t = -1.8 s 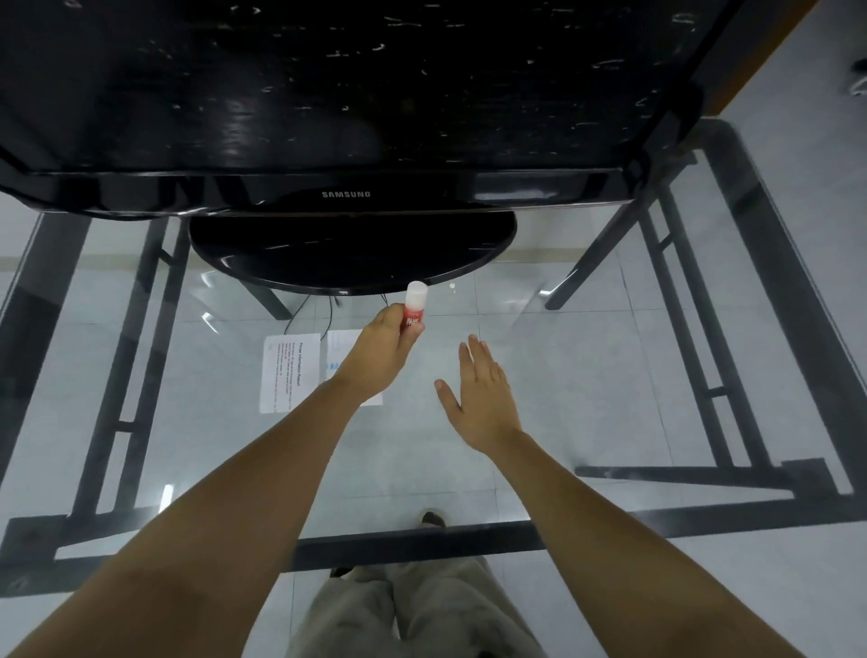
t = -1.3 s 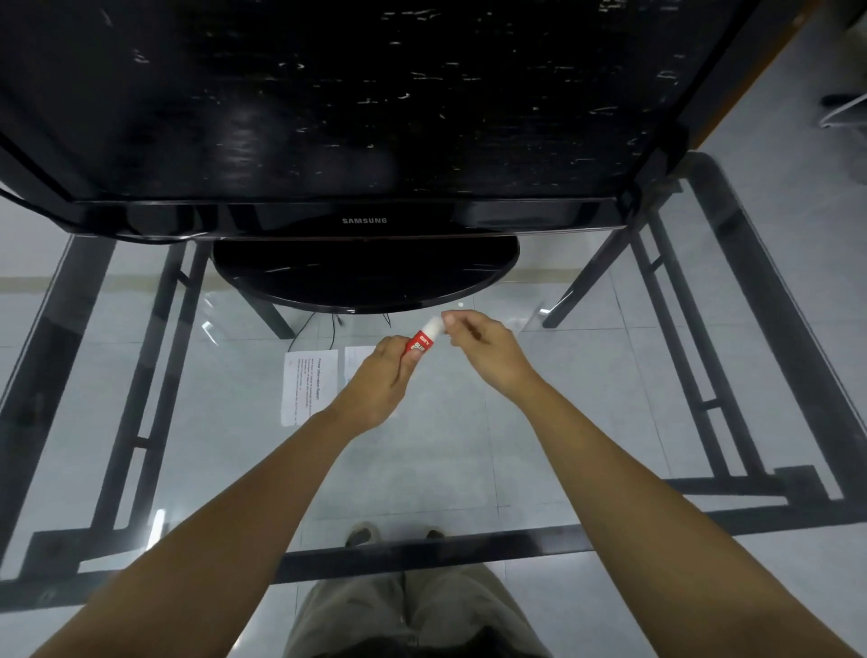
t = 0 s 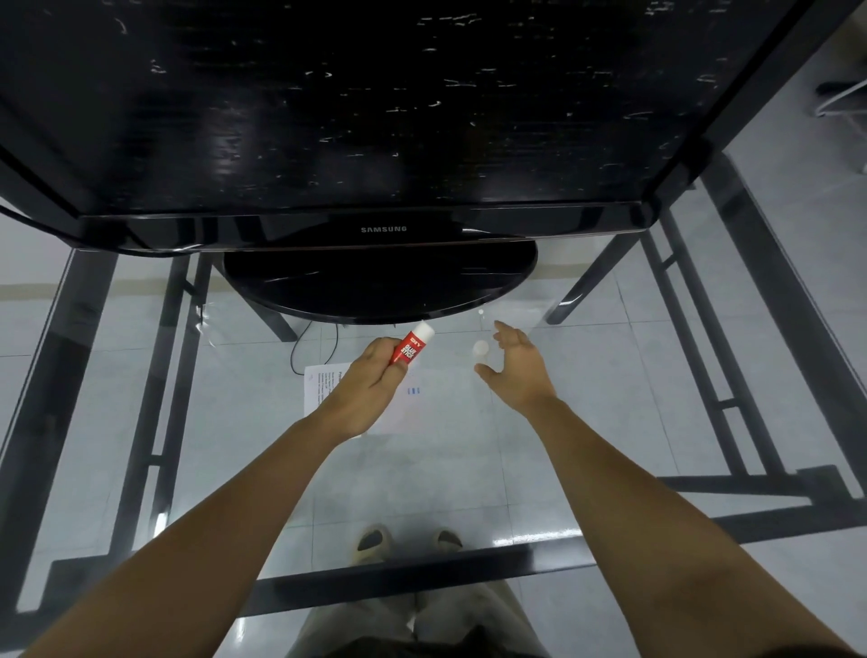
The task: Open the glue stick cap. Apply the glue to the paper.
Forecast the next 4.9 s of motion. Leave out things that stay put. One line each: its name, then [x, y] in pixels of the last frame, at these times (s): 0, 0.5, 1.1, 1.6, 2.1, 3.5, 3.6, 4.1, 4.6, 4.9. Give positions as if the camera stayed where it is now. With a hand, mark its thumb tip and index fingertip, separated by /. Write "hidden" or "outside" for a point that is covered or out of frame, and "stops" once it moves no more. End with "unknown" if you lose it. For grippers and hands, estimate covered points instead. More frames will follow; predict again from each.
red and white glue stick: [409, 349] [429, 348] [423, 363] [423, 371] [423, 369] [410, 367] [408, 364] [402, 361] stops
left hand: [403, 355]/[409, 356] [419, 360]/[402, 360] [401, 382]/[404, 375] [395, 382]/[412, 420] [406, 409]/[387, 384] [391, 404]/[377, 387] [392, 401]/[373, 376] [383, 395]/[375, 377] [375, 389]/[371, 382] [377, 389]/[372, 360]
right hand: [480, 365]/[497, 324] [446, 348]/[435, 350] [433, 345]/[421, 364] [433, 354]/[416, 370] [436, 350]/[419, 364] [424, 342]/[415, 358] [422, 341]/[413, 357] [416, 335]/[406, 354] [414, 338]/[405, 357] [411, 340]/[401, 355]

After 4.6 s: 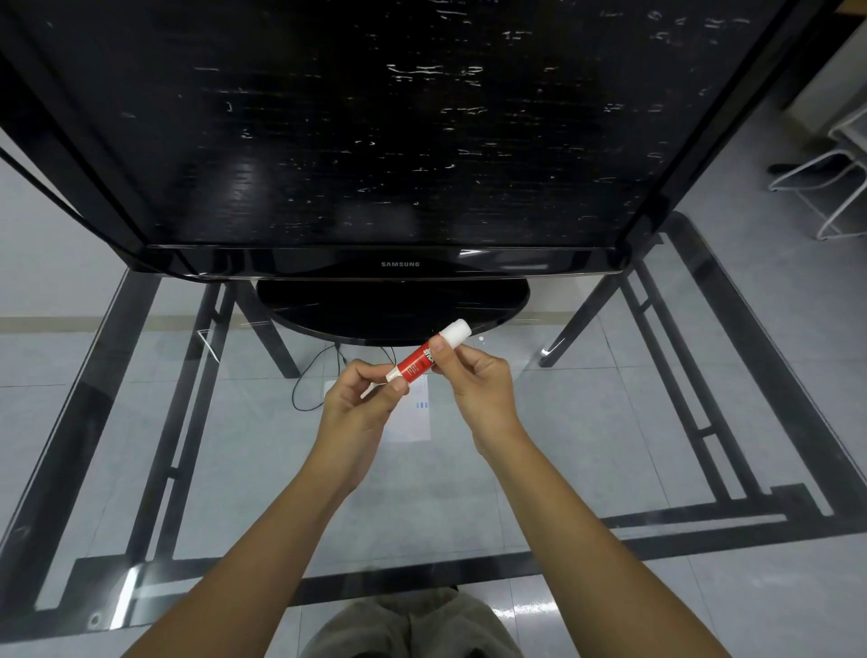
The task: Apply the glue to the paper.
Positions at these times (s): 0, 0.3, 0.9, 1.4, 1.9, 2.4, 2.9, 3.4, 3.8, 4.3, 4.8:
red and white glue stick: [421, 358] [423, 356] [363, 373] [362, 398] [357, 399] [382, 412] [388, 422] [387, 403] [393, 402] [402, 417] [404, 412]
left hand: [401, 380]/[396, 375] [402, 379]/[397, 358] [347, 384]/[353, 377] [345, 398]/[354, 394] [348, 392]/[351, 389] [392, 420]/[384, 408] [392, 429]/[389, 414] [396, 413]/[392, 404] [400, 413]/[396, 401] [407, 426]/[403, 415] [410, 425]/[405, 413]
right hand: [433, 338]/[423, 357] [431, 340]/[421, 355] [425, 413]/[429, 378] [429, 427]/[430, 391] [431, 428]/[430, 391] [420, 431]/[430, 390] stops

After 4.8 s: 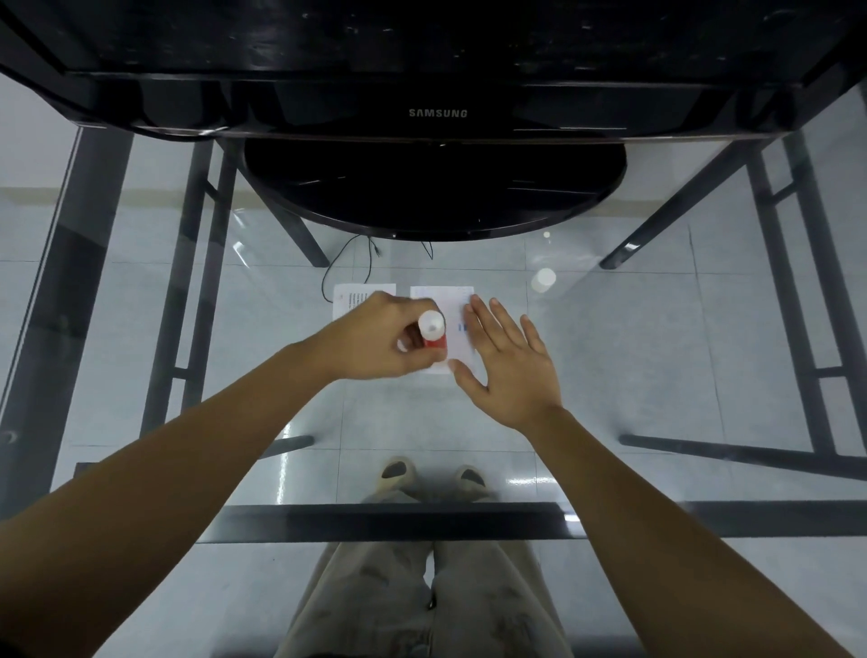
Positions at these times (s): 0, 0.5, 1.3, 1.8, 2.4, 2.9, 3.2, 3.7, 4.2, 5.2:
red and white glue stick: [433, 335] [418, 272] [439, 303] [443, 294] [443, 264] [459, 279] [447, 299] [450, 336] [451, 311] [441, 324]
left hand: [440, 352]/[435, 336] [434, 298]/[425, 283] [447, 323]/[440, 303] [451, 314]/[445, 295] [455, 283]/[444, 262] [469, 290]/[459, 272] [458, 317]/[449, 298] [455, 350]/[452, 333] [460, 331]/[456, 312] [451, 341]/[446, 324]

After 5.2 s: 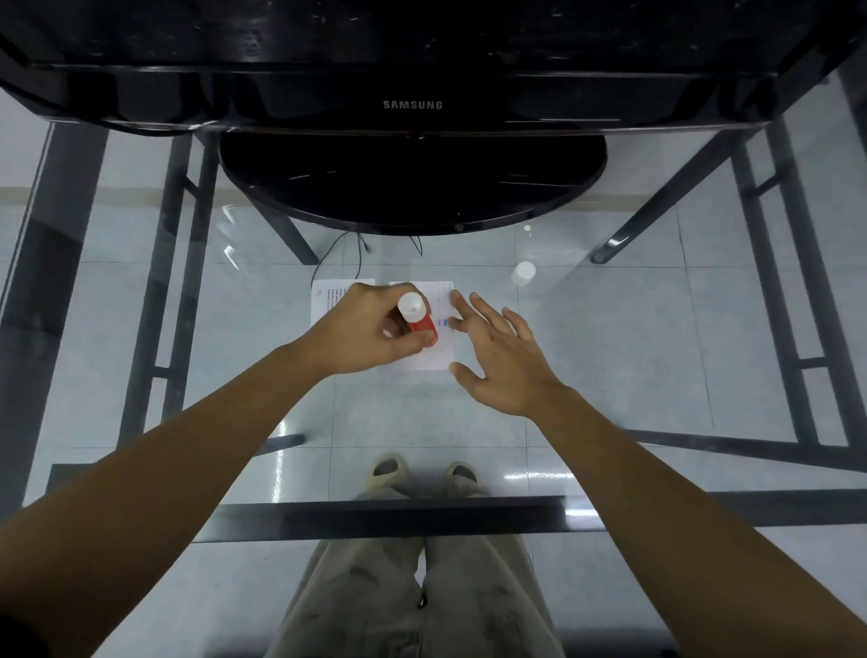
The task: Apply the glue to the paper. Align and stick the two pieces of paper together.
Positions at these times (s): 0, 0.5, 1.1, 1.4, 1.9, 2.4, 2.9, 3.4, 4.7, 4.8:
red and white glue stick: [419, 319] [423, 304] [434, 289] [387, 275] [440, 260] [507, 245] stops
white paper with blue marks: [438, 328] [438, 328] [438, 328] [438, 328] [438, 328] [438, 328] [438, 328] [438, 328] [476, 304] [473, 302]
white paper with black text: [332, 297] [332, 297] [332, 297] [332, 297] [332, 297] [332, 297] [332, 297] [337, 326] [418, 319] [418, 319]
left hand: [429, 336]/[424, 319] [432, 316]/[425, 297] [445, 298]/[434, 284] [394, 281]/[383, 274] [447, 271]/[432, 247] [511, 262]/[506, 233] [473, 269]/[479, 231] [330, 351]/[321, 318] [413, 347]/[404, 315] [414, 346]/[403, 312]
right hand: [450, 360]/[451, 308] [448, 361]/[458, 295] [451, 362]/[460, 302] [451, 363]/[462, 303] [481, 331]/[499, 300] [490, 335]/[530, 297] [492, 336]/[530, 296] [429, 349]/[477, 331] [485, 340]/[491, 333] [482, 339]/[488, 332]

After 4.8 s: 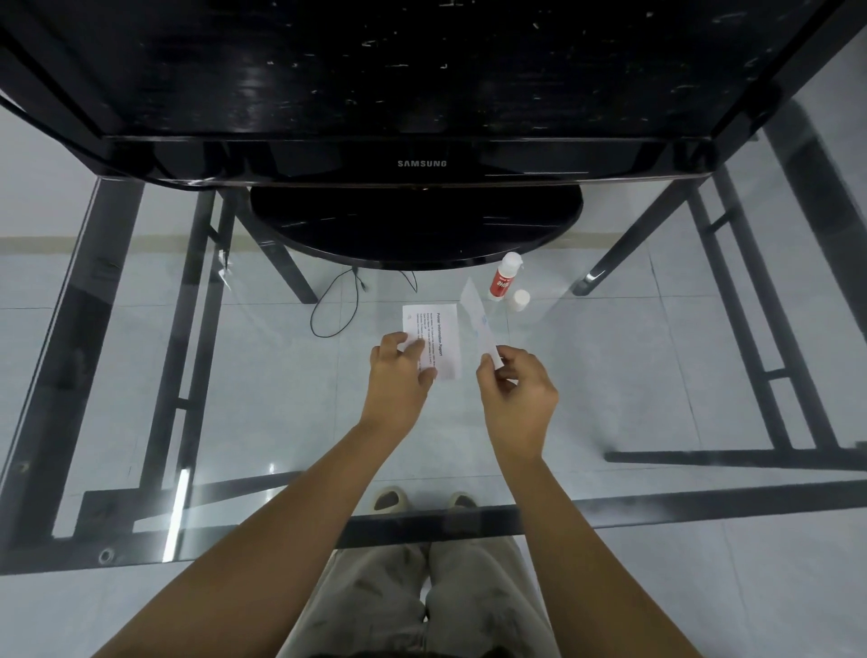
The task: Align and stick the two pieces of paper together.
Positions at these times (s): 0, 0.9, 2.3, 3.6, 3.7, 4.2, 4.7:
white paper with blue marks: [481, 323] [434, 348] [432, 343] stops
white paper with black text: [432, 341] [432, 305] hidden hidden hidden hidden hidden
left hand: [427, 366]/[415, 337] [413, 330]/[421, 323] [407, 326]/[397, 310] [405, 324]/[395, 313] [406, 324]/[395, 314] [406, 326]/[400, 312] [405, 331]/[395, 315]
right hand: [488, 356]/[493, 349] [467, 326]/[467, 321] [459, 318]/[462, 310] [457, 316]/[464, 309] [458, 316]/[464, 308] [445, 334]/[450, 310] [441, 345]/[446, 307]

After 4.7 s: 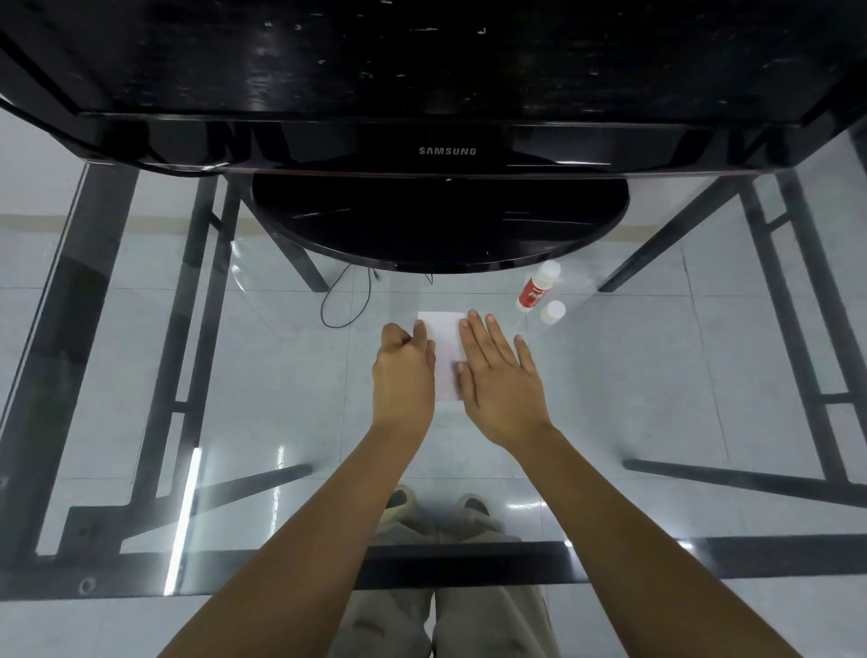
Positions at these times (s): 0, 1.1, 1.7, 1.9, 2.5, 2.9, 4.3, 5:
left hand: [421, 343]/[410, 323] [436, 406]/[427, 367] [444, 415]/[434, 359] [431, 434]/[421, 386] [448, 407]/[433, 346] [440, 383]/[429, 329] [428, 359]/[421, 315] [426, 359]/[422, 315]
right hand: [460, 360]/[467, 316] [463, 363]/[468, 317] [461, 362]/[467, 317] [460, 361]/[466, 316] [460, 363]/[466, 316] [459, 363]/[465, 316] [474, 389]/[473, 342] [470, 367]/[461, 322]

